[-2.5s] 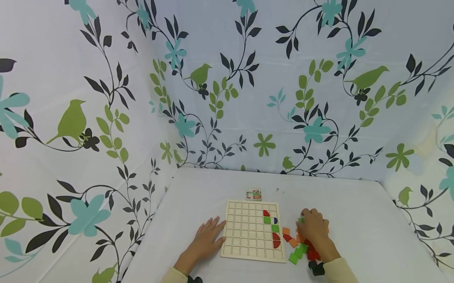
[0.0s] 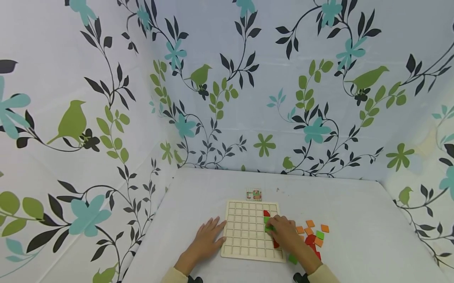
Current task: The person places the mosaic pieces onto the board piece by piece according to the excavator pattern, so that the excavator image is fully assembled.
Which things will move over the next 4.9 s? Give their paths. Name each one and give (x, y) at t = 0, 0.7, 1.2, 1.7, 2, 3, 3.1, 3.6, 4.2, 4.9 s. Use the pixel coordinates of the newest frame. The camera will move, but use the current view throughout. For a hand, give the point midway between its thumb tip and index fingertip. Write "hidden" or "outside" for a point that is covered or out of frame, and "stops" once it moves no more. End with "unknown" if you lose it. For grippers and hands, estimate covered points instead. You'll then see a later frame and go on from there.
orange square tile: (300, 230) (300, 230) (300, 230) (301, 229) (301, 228) (297, 222) (295, 221) (292, 225) (285, 225) (269, 236)
right hand: (263, 230) (262, 229) (262, 229) (285, 224) (295, 227) (293, 222) (290, 221) (288, 225) (279, 224) (263, 238)

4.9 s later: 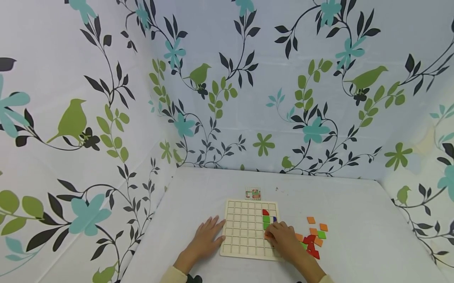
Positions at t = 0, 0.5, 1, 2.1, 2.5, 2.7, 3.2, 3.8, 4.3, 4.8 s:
orange square tile: hidden hidden hidden (285, 228) (287, 224) (287, 224) (291, 233) (270, 238) stops
right hand: (262, 236) (261, 236) (262, 235) (281, 228) (281, 224) (281, 223) (285, 232) (263, 239) (261, 240) (261, 244)

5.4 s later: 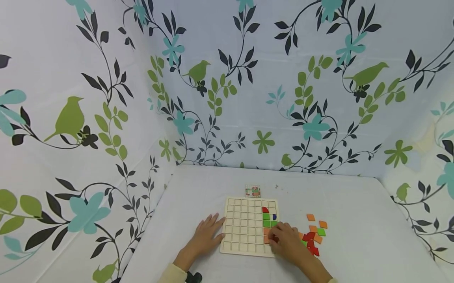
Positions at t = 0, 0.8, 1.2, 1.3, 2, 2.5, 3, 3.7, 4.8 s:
orange square tile: (301, 235) (297, 234) (300, 228) (300, 227) (292, 217) (273, 205) (259, 209) stops
right hand: (265, 239) (290, 233) (293, 231) (292, 229) (287, 216) (267, 204) (252, 209) (253, 211) (301, 244)

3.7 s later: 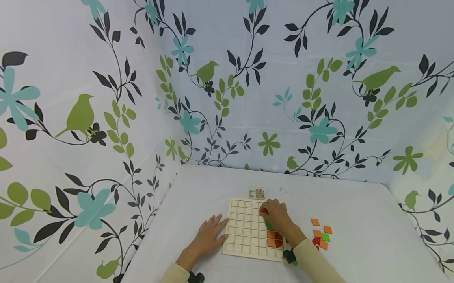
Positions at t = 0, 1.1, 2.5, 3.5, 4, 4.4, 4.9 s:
red quarter-circle tile: hidden hidden (317, 249) (300, 229) (268, 215) (263, 217) (263, 219)
right hand: (257, 213) (305, 249) (310, 249) (294, 230) (263, 216) (258, 218) (257, 219)

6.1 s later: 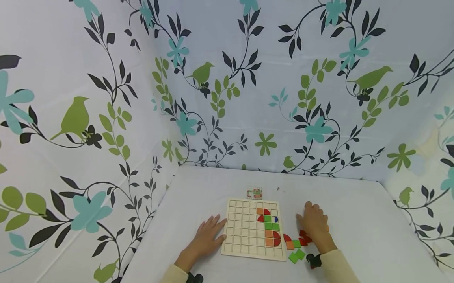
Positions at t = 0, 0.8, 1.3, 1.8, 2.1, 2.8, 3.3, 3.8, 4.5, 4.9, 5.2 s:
orange square tile: (311, 219) (310, 218) (300, 213) (285, 218) (281, 218) (261, 224) stops
orange square tile: (325, 227) (325, 227) (325, 227) (325, 227) (325, 227) (325, 227) (325, 227) (325, 227) (318, 223) (309, 220) (303, 218)
right hand: (296, 212) (306, 218) (296, 213) (280, 217) (275, 217) (256, 226) (255, 226) (283, 223) (314, 222) (303, 219) (297, 218)

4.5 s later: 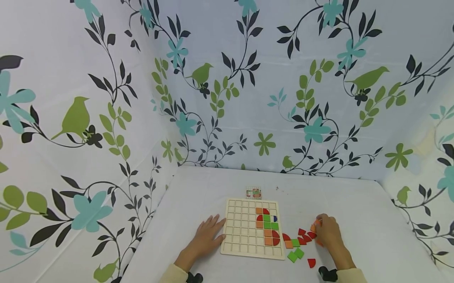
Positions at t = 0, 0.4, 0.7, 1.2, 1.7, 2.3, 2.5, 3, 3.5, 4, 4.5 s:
orange square tile: (317, 222) (308, 219) (302, 217) (295, 219) (277, 225) (262, 232) stops
right hand: (313, 221) (302, 218) (296, 217) (289, 217) (270, 223) (256, 234) (255, 234) (255, 234) (254, 233) (277, 227) (315, 239)

